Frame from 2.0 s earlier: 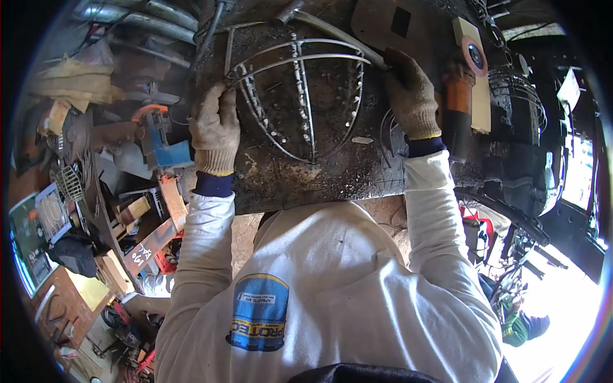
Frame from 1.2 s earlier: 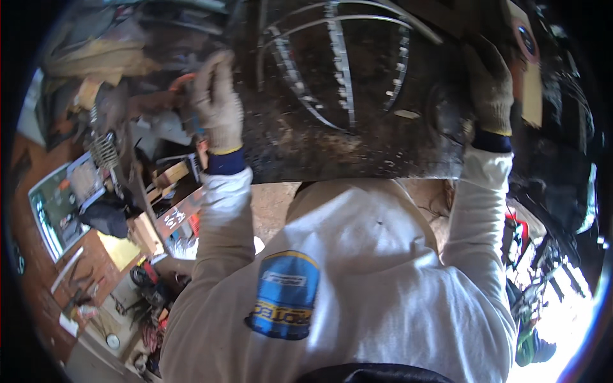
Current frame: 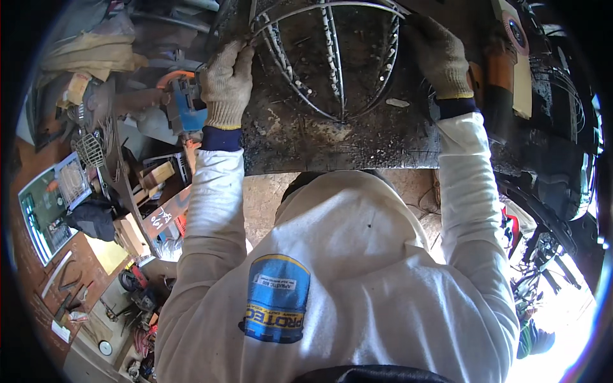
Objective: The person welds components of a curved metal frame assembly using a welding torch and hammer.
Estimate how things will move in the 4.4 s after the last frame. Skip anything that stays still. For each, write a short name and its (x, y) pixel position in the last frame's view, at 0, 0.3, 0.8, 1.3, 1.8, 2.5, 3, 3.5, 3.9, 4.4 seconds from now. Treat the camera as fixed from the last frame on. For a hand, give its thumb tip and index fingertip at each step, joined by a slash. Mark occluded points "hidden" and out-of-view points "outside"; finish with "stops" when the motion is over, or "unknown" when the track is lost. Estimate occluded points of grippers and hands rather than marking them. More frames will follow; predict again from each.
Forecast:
curved metal rod: (328, 5) (327, 5) (315, 3) outside (329, 8) stops
left hand: (249, 48)/(244, 40) (248, 49)/(243, 42) (245, 50)/(238, 43) (235, 47)/(230, 39) (245, 47)/(239, 39) (243, 55)/(239, 37) (245, 56)/(240, 37) (255, 47)/(246, 37) (251, 38)/(242, 27) (297, 22)/(292, 8)
right hand: (407, 29)/(410, 19) (408, 28)/(408, 19) (463, 42)/(461, 29) (487, 68)/(485, 55) (411, 33)/(411, 21) (410, 28)/(414, 18) (411, 27)/(414, 18) (409, 27)/(411, 17) stops

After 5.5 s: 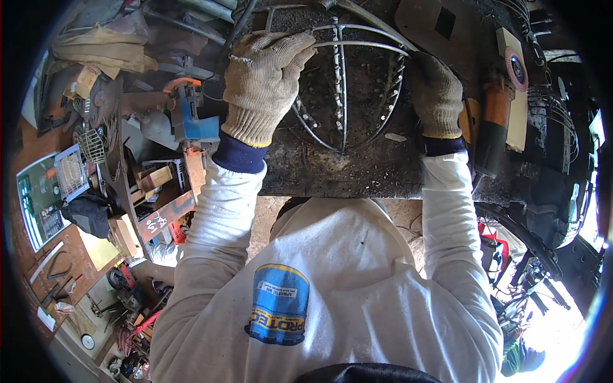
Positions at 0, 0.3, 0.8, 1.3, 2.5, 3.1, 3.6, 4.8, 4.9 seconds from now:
curved metal rod: (337, 43) (336, 43) (337, 43) (339, 40) (340, 39) (345, 42) (342, 32) (340, 43) (342, 43)
left hand: (310, 50)/(306, 38) (303, 51)/(303, 37) (298, 50)/(303, 38) (296, 48)/(300, 37) (297, 46)/(301, 35) (294, 50)/(301, 38) (280, 43)/(286, 31) (302, 51)/(308, 39) (303, 51)/(308, 38)
right hand: (410, 62)/(412, 54) (409, 62)/(412, 54) (440, 76)/(442, 63) (478, 104)/(479, 94) (469, 119)/(470, 107) (463, 121)/(464, 109) (490, 180)/(495, 174) (534, 243)/(538, 240) (532, 251)/(537, 243)

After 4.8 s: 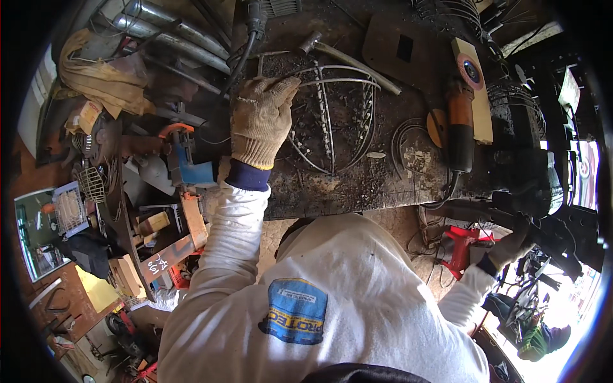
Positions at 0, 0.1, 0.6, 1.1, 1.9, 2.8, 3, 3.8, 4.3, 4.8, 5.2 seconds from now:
welding torch (electrode holder): hidden (526, 222) (545, 161) (473, 98) (420, 94) (397, 95) (396, 95) (412, 81) (395, 77) stops
right hand: (525, 222)/(529, 218) (524, 227)/(527, 219) (524, 179)/(527, 156) (479, 141)/(462, 112) (432, 125)/(419, 97) (415, 107)/(401, 88) (414, 116)/(400, 90) (430, 103)/(417, 73) (427, 119)/(407, 91) (425, 118)/(403, 89) (426, 113)/(406, 89)

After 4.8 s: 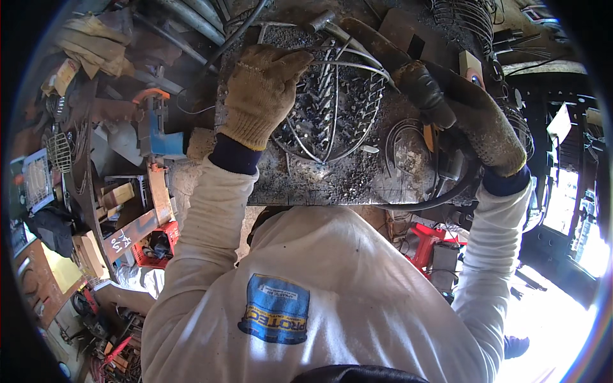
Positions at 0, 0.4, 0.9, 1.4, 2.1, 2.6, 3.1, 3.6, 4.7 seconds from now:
welding torch (electrode holder): (412, 78) (412, 78) (420, 84) (427, 90) (429, 77) (417, 80) (413, 85) stops
left hand: (298, 67)/(309, 56) (296, 66)/(302, 52) (282, 73)/(275, 55) (288, 71)/(289, 53) (290, 70)/(301, 54) (292, 71)/(306, 60) (299, 64)/(304, 57) (293, 63)/(300, 58) (291, 66)/(295, 61)
right hand: (435, 125)/(419, 91) (436, 120)/(420, 92) (453, 106)/(444, 94) (446, 107)/(436, 90) (435, 116)/(434, 84) (431, 119)/(424, 85) (429, 110)/(419, 86) stops

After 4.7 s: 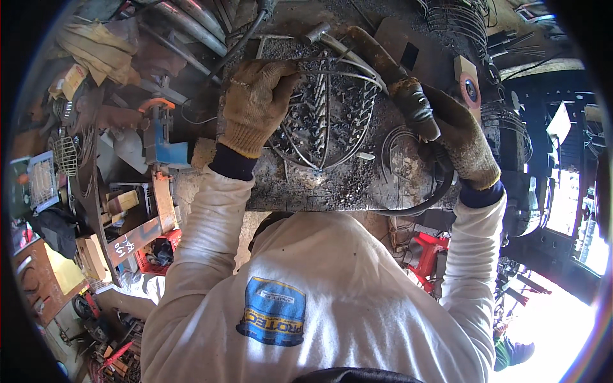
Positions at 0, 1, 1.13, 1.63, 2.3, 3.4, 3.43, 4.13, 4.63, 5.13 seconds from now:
left hand: (288, 76)/(290, 72) (286, 82)/(276, 64) (281, 80)/(273, 64) (296, 74)/(293, 68) (288, 72)/(289, 67) (297, 77)/(289, 70) (295, 78)/(288, 69) (320, 188)/(302, 189) (334, 211)/(333, 187) (336, 211)/(338, 202)
right hand: (423, 111)/(411, 88) (425, 135)/(413, 107) (429, 138)/(419, 110) (422, 129)/(416, 102) (415, 116)/(403, 94) (416, 135)/(414, 98) (416, 135)/(412, 99) (412, 119)/(402, 98) (412, 139)/(410, 108) (421, 129)/(409, 107)

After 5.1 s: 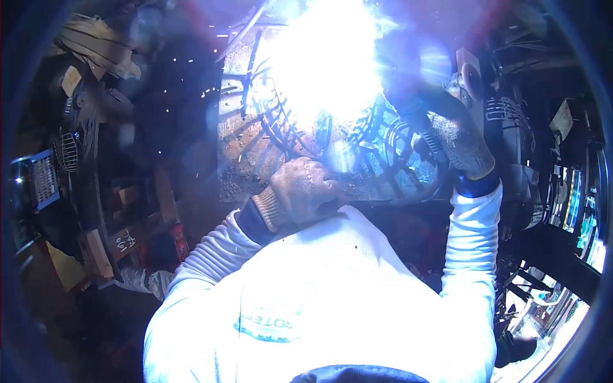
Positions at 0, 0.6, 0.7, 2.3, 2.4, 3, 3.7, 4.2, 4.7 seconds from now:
welding torch (electrode holder): (400, 88) (405, 83) (406, 82) (423, 85) (421, 84) (394, 85) (399, 88) (412, 79) (392, 88)
right hand: (424, 118)/(412, 96) (417, 118)/(414, 85) (415, 117)/(412, 86) (425, 120)/(435, 80) (426, 121)/(434, 81) (413, 117)/(403, 82) (416, 119)/(407, 99) (416, 124)/(415, 86) (413, 113)/(402, 87)

